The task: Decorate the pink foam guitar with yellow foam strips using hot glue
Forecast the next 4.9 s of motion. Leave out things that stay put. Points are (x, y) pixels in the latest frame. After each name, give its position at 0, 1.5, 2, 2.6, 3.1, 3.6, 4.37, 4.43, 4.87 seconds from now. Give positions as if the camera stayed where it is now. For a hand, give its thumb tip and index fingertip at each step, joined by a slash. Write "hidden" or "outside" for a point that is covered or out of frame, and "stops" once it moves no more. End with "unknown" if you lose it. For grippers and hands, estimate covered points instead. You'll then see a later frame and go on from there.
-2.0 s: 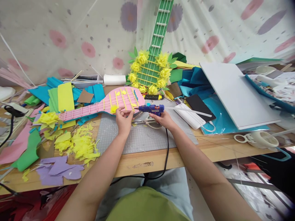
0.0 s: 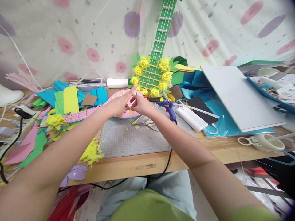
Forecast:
small yellow foam strip: (130, 104) (120, 110) stops
left hand: (130, 101)/(129, 87) (118, 112)/(118, 112) (117, 112)/(117, 112) (117, 111)/(117, 112) (116, 106)/(118, 105) (112, 98)/(114, 101) (118, 99)/(119, 97) (118, 98)/(118, 95) (119, 100)/(120, 97)
right hand: (132, 109)/(131, 103) (124, 106)/(122, 103) (123, 107)/(121, 105) (122, 108)/(120, 106) (124, 107)/(123, 103) (144, 104)/(143, 101) (141, 107)/(140, 105) stops

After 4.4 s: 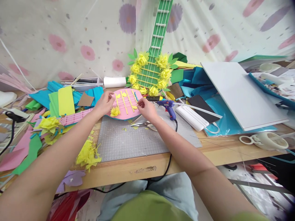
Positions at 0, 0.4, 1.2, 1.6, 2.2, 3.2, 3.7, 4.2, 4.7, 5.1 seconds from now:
thin wooden skewer: (138, 118) (138, 118) (138, 118) (138, 118) (138, 118) (143, 116) (148, 101) (141, 105) (136, 104) (136, 104)
left hand: (115, 98)/(116, 96) (117, 100)/(118, 97) (118, 99)/(119, 98) (117, 100)/(117, 97) (96, 104)/(93, 95) (110, 106)/(112, 102) (121, 102)/(123, 106) (118, 102)/(118, 110) stops
right hand: (139, 107)/(138, 105) (140, 107)/(139, 106) (144, 110)/(143, 107) (142, 109)/(141, 108) (136, 108)/(132, 104) (147, 115)/(144, 115) (148, 100)/(146, 102) (138, 102)/(137, 105) (135, 101)/(133, 104) (134, 102)/(133, 104)

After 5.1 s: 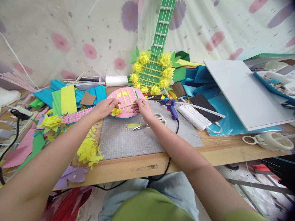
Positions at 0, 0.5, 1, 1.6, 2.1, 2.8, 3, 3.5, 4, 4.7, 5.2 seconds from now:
thin wooden skewer: (137, 103) (140, 103) (144, 102) (148, 104) (139, 105) (138, 105) (138, 105) (137, 106) (132, 108) (140, 107) (158, 117)
left hand: (118, 100)/(118, 108) (115, 98)/(117, 98) (121, 110)/(123, 104) (119, 110)/(121, 110) (117, 109)/(119, 109) (117, 109)/(120, 109) (117, 109)/(119, 109) (115, 109)/(117, 110) (115, 109)/(116, 110) (118, 106)/(118, 106) (114, 97)/(115, 98)
right hand: (136, 101)/(134, 102) (139, 101)/(137, 103) (145, 100)/(143, 101) (145, 101)/(144, 105) (136, 102)/(136, 106) (137, 102)/(136, 106) (138, 102)/(136, 105) (132, 104)/(131, 108) (129, 106)/(129, 110) (136, 104)/(135, 108) (155, 114)/(152, 113)

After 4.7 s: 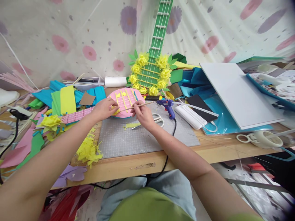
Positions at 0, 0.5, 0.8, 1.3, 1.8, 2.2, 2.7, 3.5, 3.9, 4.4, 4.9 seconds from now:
blue hot glue gun: (167, 104) (167, 104) (167, 104) (167, 104) (168, 105) (167, 104) (167, 104) (162, 105) (154, 110) stops
thin wooden skewer: (138, 106) (156, 116) (148, 114) stops
left hand: (117, 106)/(117, 106) (113, 97)/(114, 98) (123, 101)/(123, 102) (132, 106)/(134, 108) (131, 103)/(133, 105) (132, 106)/(133, 106) (131, 102)/(133, 100) (134, 109)/(133, 106) (133, 109)/(131, 108) stops
right hand: (134, 104)/(134, 108) (153, 114)/(150, 113) (150, 116)/(147, 113) (160, 115)/(161, 119) (168, 111)/(173, 111) (164, 110)/(166, 109) (165, 108)/(167, 108) (157, 110)/(158, 115) (150, 115)/(151, 115) (149, 116)/(150, 112) (149, 115)/(151, 112)

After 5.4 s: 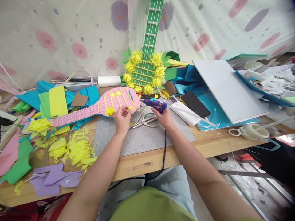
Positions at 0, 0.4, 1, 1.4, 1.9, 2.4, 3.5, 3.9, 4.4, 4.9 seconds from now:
blue hot glue gun: (157, 104) (163, 101) stops
small yellow foam strip: (130, 109) (131, 108) (130, 109) (134, 110) (131, 107) (128, 108) (115, 111) (112, 111) stops
left hand: (131, 110)/(129, 108) (132, 111)/(129, 107) (132, 111)/(130, 104) (134, 114)/(129, 98) (132, 112)/(126, 97) (124, 108)/(122, 97) (112, 110)/(113, 111) stops
right hand: (152, 108)/(154, 108) (158, 104)/(163, 105) (163, 105)/(169, 106) (138, 112)/(136, 108) (134, 108)/(134, 106) (133, 110)/(132, 110) (122, 112)/(123, 111) (116, 112)/(117, 112) (115, 112)/(117, 111) (113, 112)/(116, 111)

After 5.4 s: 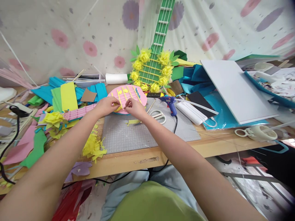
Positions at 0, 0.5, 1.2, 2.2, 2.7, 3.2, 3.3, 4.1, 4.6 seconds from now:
small yellow foam strip: (133, 122) (133, 122) (133, 122) (133, 122) (136, 112) (138, 108) (138, 108) (137, 108) (133, 109)
left hand: (119, 106)/(120, 107) (118, 105)/(119, 106) (118, 105)/(119, 105) (115, 98)/(116, 97) (129, 105)/(132, 102) (141, 111)/(138, 106) (140, 111)/(138, 109) (137, 109)/(134, 108) (135, 110)/(127, 110)
right hand: (126, 109)/(125, 107) (126, 112)/(121, 108) (124, 109)/(119, 105) (137, 106)/(130, 103) (136, 113)/(134, 109) (139, 108)/(139, 109) (140, 109)/(139, 110) (143, 107)/(141, 107) (166, 107)/(172, 109)

